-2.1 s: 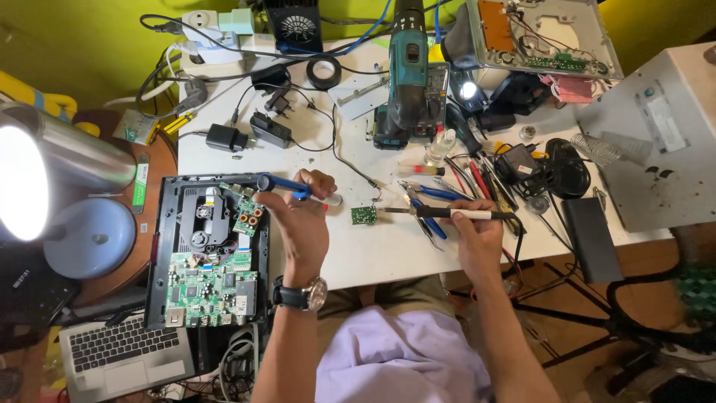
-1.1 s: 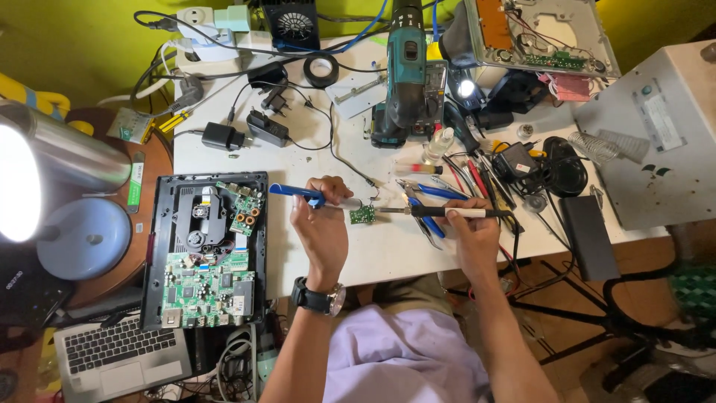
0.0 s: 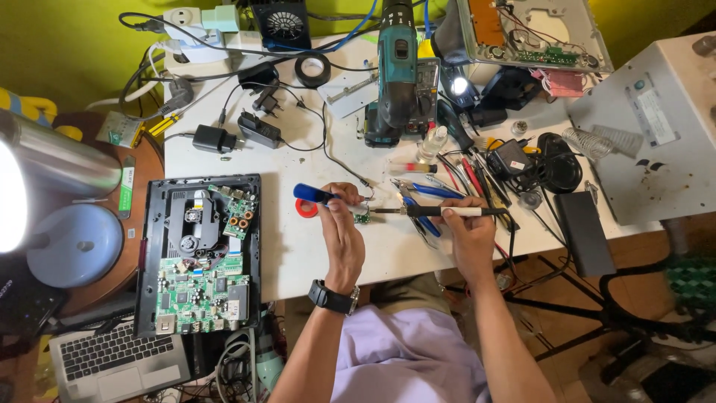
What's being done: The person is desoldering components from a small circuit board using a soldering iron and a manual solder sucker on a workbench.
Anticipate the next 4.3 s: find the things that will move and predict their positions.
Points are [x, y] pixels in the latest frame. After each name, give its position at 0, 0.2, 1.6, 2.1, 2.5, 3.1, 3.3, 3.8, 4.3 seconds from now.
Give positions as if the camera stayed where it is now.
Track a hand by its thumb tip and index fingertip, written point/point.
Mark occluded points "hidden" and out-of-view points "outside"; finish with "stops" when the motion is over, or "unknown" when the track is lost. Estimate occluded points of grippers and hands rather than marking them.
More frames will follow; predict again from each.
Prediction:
blue and silver solder sucker: [332, 200] [335, 199] [295, 203] [320, 206] [329, 205] [330, 206] [331, 205] [329, 203] [323, 207]
left hand: [330, 201]/[348, 197] [332, 200]/[350, 197] [272, 198]/[307, 210] [318, 198]/[333, 203] [328, 201]/[343, 203] [331, 201]/[345, 203] [331, 200]/[345, 203] [328, 199]/[342, 202] [325, 203]/[341, 206]

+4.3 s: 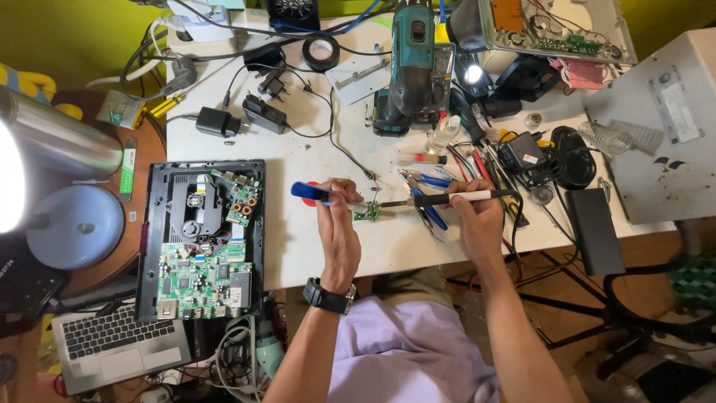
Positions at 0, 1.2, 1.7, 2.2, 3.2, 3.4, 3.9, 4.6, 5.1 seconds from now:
soldering iron with black and white handle: [449, 198] [466, 197] [465, 198] [593, 200] [704, 169] [669, 168] [642, 167] stops
blue and silver solder sucker: [329, 198] [301, 209] [291, 203] [344, 184] [360, 184] stops
left hand: [332, 194]/[348, 197] [238, 252]/[309, 216] [276, 197]/[302, 207] [349, 192]/[339, 165] [568, 208]/[568, 205] [459, 191]/[464, 181] [369, 226]/[376, 198] [379, 217]/[374, 184] [378, 214]/[370, 182]
right hand: [453, 198]/[467, 189] [471, 197]/[489, 191] [469, 198]/[486, 192] [600, 198]/[616, 210] [669, 161]/[667, 164] [631, 175]/[655, 184] [406, 209]/[399, 197] [386, 201]/[382, 199] [386, 201]/[379, 200]

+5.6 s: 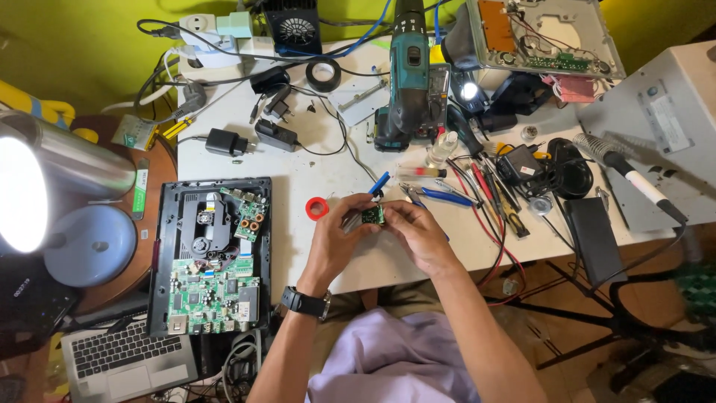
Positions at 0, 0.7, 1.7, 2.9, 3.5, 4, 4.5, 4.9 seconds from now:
small green circuit board: [373, 215] [377, 214] [370, 218] [376, 209] [378, 210] [374, 213] [345, 208] [343, 203]
left hand: [378, 228]/[371, 196] [385, 226]/[378, 196] [373, 231]/[372, 201] [367, 211]/[370, 190] [359, 215]/[367, 191] [359, 215]/[366, 192] [324, 204]/[331, 196] [329, 205]/[331, 192]
right hand: [387, 212]/[381, 208] [392, 212]/[382, 208] [399, 209]/[393, 202] [407, 213]/[408, 202] [396, 214]/[397, 205] [391, 211]/[388, 204] [389, 204]/[385, 197] [371, 197]/[371, 186]

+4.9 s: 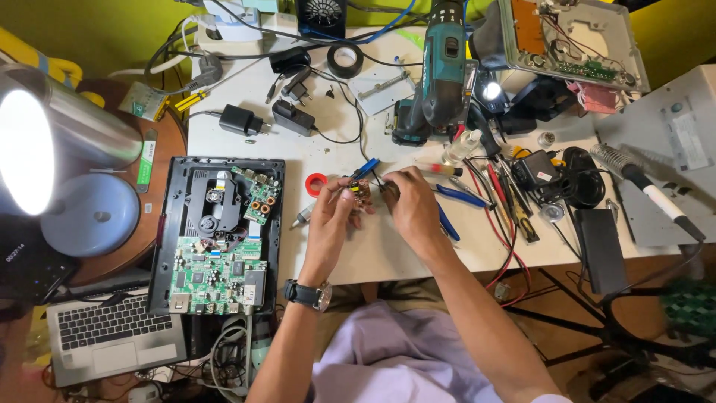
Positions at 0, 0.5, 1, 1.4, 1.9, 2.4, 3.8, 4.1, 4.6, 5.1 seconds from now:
small green circuit board: [359, 193] [376, 193] [373, 192] [373, 193] [373, 194] [373, 195] [378, 198] [379, 199] stops
left hand: [346, 194]/[348, 180] [379, 210]/[365, 176] [377, 210]/[365, 173] [375, 210]/[364, 173] [373, 211]/[359, 175] [374, 212]/[360, 177] [383, 217]/[375, 181] [380, 218]/[375, 186] [379, 214]/[381, 193] [378, 213]/[381, 195]
right hand: [385, 189]/[386, 178] [402, 196]/[401, 188] [401, 200]/[402, 184] [401, 200]/[401, 189] [400, 202]/[398, 189] [405, 202]/[400, 189] [391, 200]/[393, 192] [392, 202]/[398, 195] [392, 204]/[388, 195] [396, 204]/[396, 198]

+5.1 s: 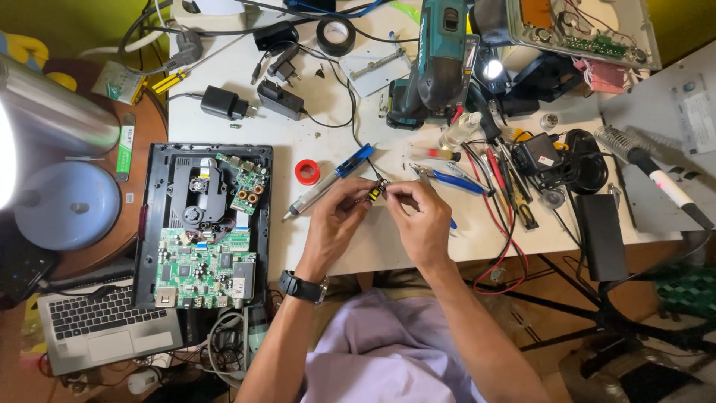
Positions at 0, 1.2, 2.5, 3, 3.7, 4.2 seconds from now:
small green circuit board: [376, 191] [376, 193] [373, 187] [348, 181] [359, 175] [361, 179]
left hand: [371, 204]/[373, 184] [369, 205]/[375, 186] [360, 196]/[365, 174] [355, 193]/[339, 169] [352, 181]/[346, 156] [351, 184]/[350, 158]
right hand: [389, 193]/[389, 188] [387, 197]/[388, 186] [390, 180]/[385, 174] [400, 172]/[392, 162] [384, 174]/[383, 166] [384, 177]/[375, 171]

